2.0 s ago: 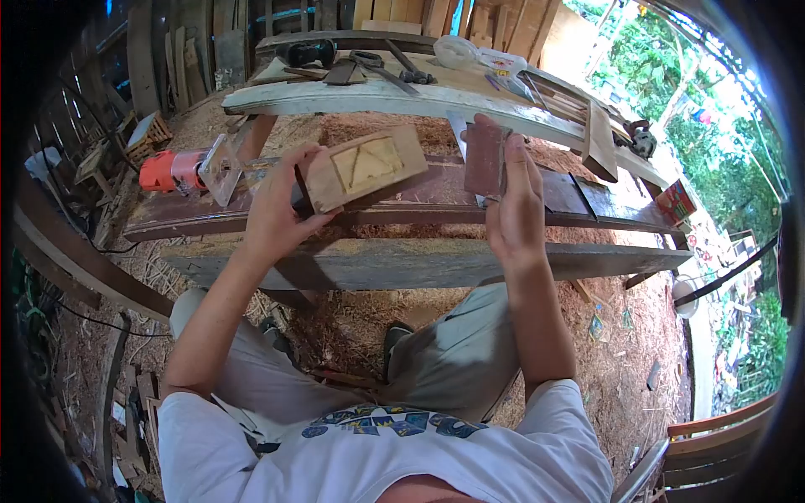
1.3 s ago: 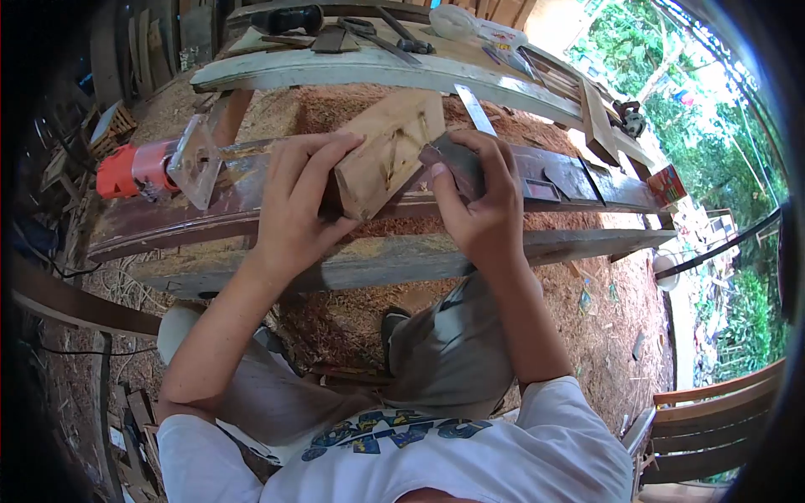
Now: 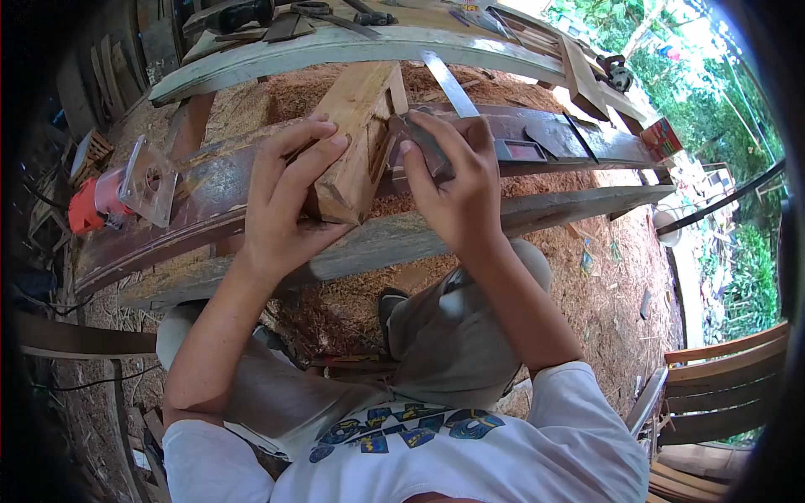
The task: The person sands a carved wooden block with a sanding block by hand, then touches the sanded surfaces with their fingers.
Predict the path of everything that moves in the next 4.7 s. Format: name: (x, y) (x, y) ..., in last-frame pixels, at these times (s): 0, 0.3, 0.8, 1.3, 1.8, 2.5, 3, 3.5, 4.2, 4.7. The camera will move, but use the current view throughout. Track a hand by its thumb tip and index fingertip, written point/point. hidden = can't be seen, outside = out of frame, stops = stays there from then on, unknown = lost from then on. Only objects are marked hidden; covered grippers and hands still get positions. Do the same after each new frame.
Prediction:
dark sanding block: (424, 146) (421, 149) (412, 155) (410, 161) (405, 166) (404, 171) (406, 165) (414, 164) (455, 122) (415, 123)
left hand: (354, 202)/(343, 134) (353, 203)/(344, 135) (353, 203)/(335, 131) (347, 203)/(338, 129) (343, 202)/(336, 130) (349, 203)/(343, 133) (352, 203)/(346, 129) (352, 197)/(346, 131) (359, 190)/(305, 116) (356, 176)/(297, 124)
right hand: (411, 143)/(418, 111) (409, 147)/(413, 116) (400, 151)/(403, 121) (397, 154)/(395, 123) (397, 162)/(392, 132) (395, 177)/(388, 147) (402, 146)/(399, 121) (396, 163)/(394, 138) (446, 139)/(461, 100) (399, 131)/(411, 98)

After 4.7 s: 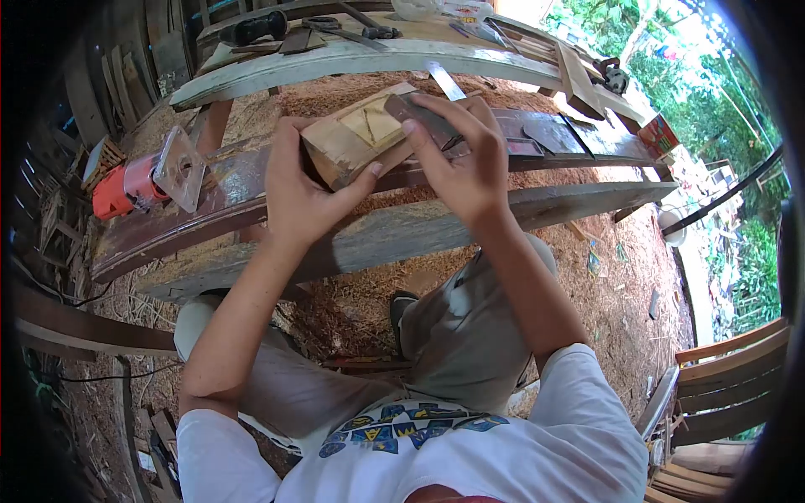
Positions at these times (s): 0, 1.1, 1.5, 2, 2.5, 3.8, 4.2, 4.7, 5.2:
carved wooden block: (362, 135) (401, 149) (404, 148) (401, 149) (401, 148) (390, 139) (309, 97) (306, 107) (303, 162)
dark sanding block: (423, 118) (438, 115) (436, 116) (424, 128) (426, 119) (447, 114) (426, 108) (406, 120) (400, 137)
left hand: (372, 166)/(321, 120) (409, 217)/(350, 77) (421, 218)/(357, 82) (420, 219)/(355, 86) (423, 216)/(352, 98) (419, 213)/(353, 106) (376, 154)/(300, 101) (302, 152)/(206, 78) (304, 209)/(248, 143)
right hand: (409, 125)/(418, 98) (435, 132)/(436, 98) (430, 129)/(432, 95) (425, 141)/(422, 108) (424, 134)/(417, 104) (440, 125)/(445, 95) (424, 124)/(431, 96) (405, 130)/(407, 106) (397, 156)/(413, 100)

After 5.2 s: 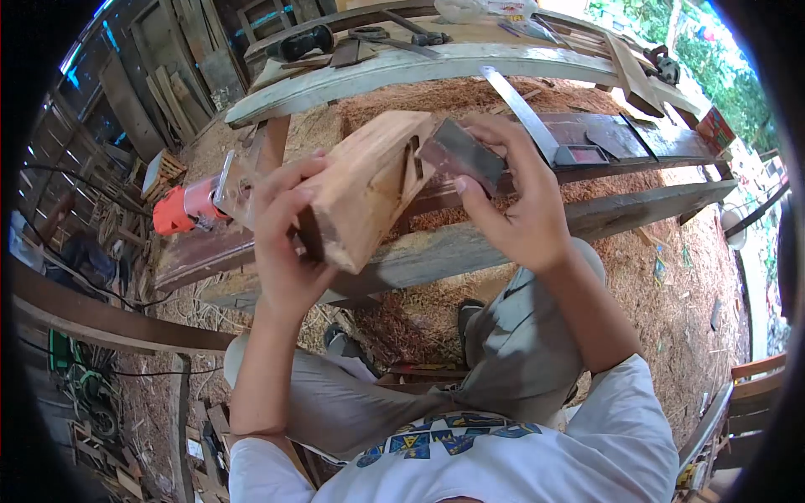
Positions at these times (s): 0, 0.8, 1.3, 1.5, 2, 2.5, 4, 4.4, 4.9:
carved wooden block: (365, 186) (372, 184) (383, 187) (381, 191) (364, 188) (361, 185) (382, 202) stops
dark sanding block: (462, 156) (457, 175) (468, 193) (461, 167) (438, 149) (450, 184) (461, 167) (450, 175) (435, 167)
left hand: (369, 231)/(305, 172) (391, 217)/(323, 157) (405, 237)/(341, 157) (406, 234)/(351, 162) (392, 223)/(329, 156) (378, 219)/(321, 147) (401, 254)/(343, 190) (398, 257)/(334, 193) (401, 244)/(332, 199)
right hand: (460, 176)/(472, 117) (445, 192)/(447, 157) (457, 202)/(452, 182) (445, 170)/(449, 157) (426, 148)/(431, 139) (425, 177)/(438, 173) (466, 159)/(463, 142) (423, 189)/(454, 135) (413, 179)/(449, 139)

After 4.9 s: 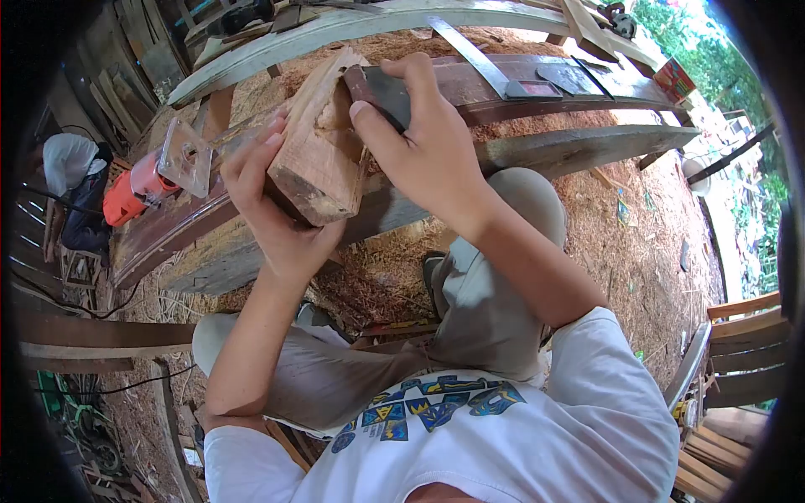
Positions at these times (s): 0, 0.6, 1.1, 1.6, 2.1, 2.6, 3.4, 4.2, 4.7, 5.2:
carved wooden block: (322, 138) (323, 141) (320, 136) (312, 142) (324, 141) (329, 104) (342, 95) (343, 96) (364, 108) (337, 100)
dark sanding block: (380, 96) (379, 93) (372, 93) (356, 133) (402, 110) (409, 112) (420, 103) (460, 72) (462, 79) (465, 88)
left hand: (351, 180)/(273, 133) (356, 182)/(270, 138) (349, 175)/(259, 136) (342, 181)/(263, 141) (353, 184)/(269, 160) (338, 149)/(297, 99) (361, 119)/(328, 100) (347, 152)/(320, 78) (348, 160)/(316, 69) (330, 165)/(341, 79)
right hand: (357, 109)/(393, 69) (355, 108)/(384, 74) (363, 105)/(373, 71) (347, 149)/(351, 104) (406, 111)/(407, 96) (425, 98)/(405, 99) (407, 100)/(419, 88) (448, 83)/(461, 49) (452, 92)/(458, 64) (455, 96)/(460, 73)

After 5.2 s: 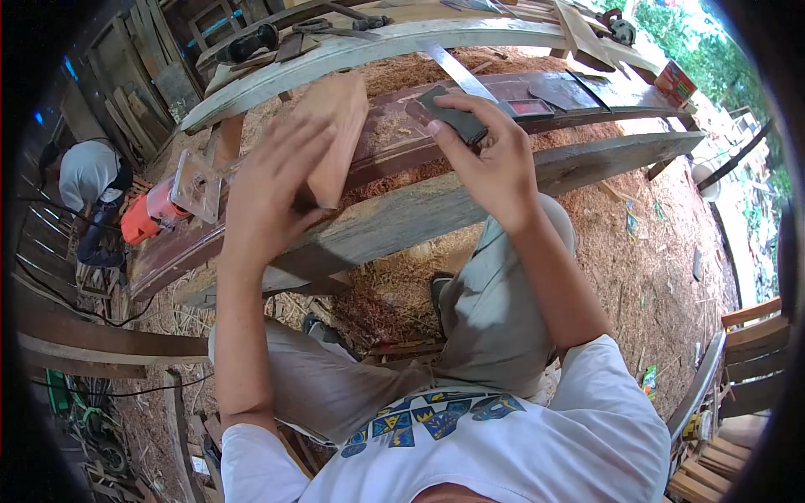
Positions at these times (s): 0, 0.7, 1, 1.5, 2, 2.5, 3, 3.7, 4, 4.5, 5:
carved wooden block: (327, 136) (339, 129) (325, 128) (311, 134) (320, 137) (334, 138) (329, 137) (328, 136) (320, 136) (313, 135) (310, 134)
dark sanding block: (447, 116) (461, 115) (470, 112) (441, 107) (396, 129) (398, 129) (393, 130) (390, 109) (383, 104) (362, 132) (361, 104)
left hand: (325, 195)/(327, 117) (334, 195)/(351, 122) (335, 181)/(328, 114) (235, 133)/(244, 121) (264, 148)/(244, 118) (371, 187)/(285, 140) (346, 169)/(290, 138) (336, 168)/(281, 137) (329, 171)/(276, 130) (317, 178)/(272, 117) (318, 178)/(276, 117)
right hand: (436, 125)/(442, 101) (450, 123)/(456, 100) (460, 114)/(464, 93) (441, 112)/(438, 90) (392, 143)/(397, 104) (385, 136)/(389, 106) (383, 135)/(387, 111) (390, 119)/(395, 94) (383, 123)/(386, 97) (368, 150)/(358, 124) (367, 122)/(352, 95)

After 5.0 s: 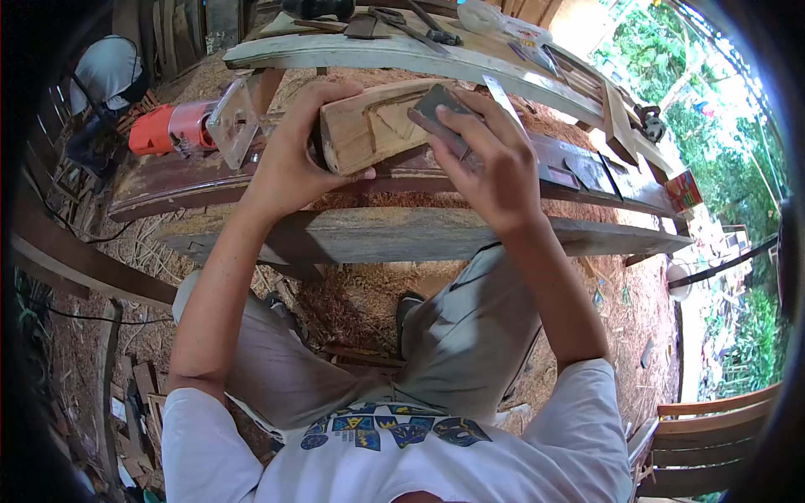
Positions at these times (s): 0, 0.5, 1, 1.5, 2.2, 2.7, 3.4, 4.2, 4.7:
carved wooden block: (382, 124) (380, 122) (381, 119) (379, 118) (381, 122) (375, 121) (372, 125) (415, 136) (441, 141)
dark sanding block: (444, 119) (441, 119) (434, 132) (436, 117) (435, 135) (441, 99) (453, 113) (504, 142) (519, 147)
left hand: (368, 169)/(359, 92) (371, 166)/(355, 84) (370, 165)/(352, 84) (363, 159)/(346, 84) (359, 160)/(354, 85) (362, 159)/(351, 85) (386, 184)/(340, 104) (408, 167)/(390, 65) (431, 178)/(402, 102)
right hand: (440, 138)/(441, 108) (433, 135)/(432, 106) (428, 146)/(427, 115) (431, 140)/(427, 108) (431, 154)/(424, 126) (432, 115)/(436, 89) (444, 115)/(457, 95) (502, 147)/(507, 127) (514, 160)/(527, 134)

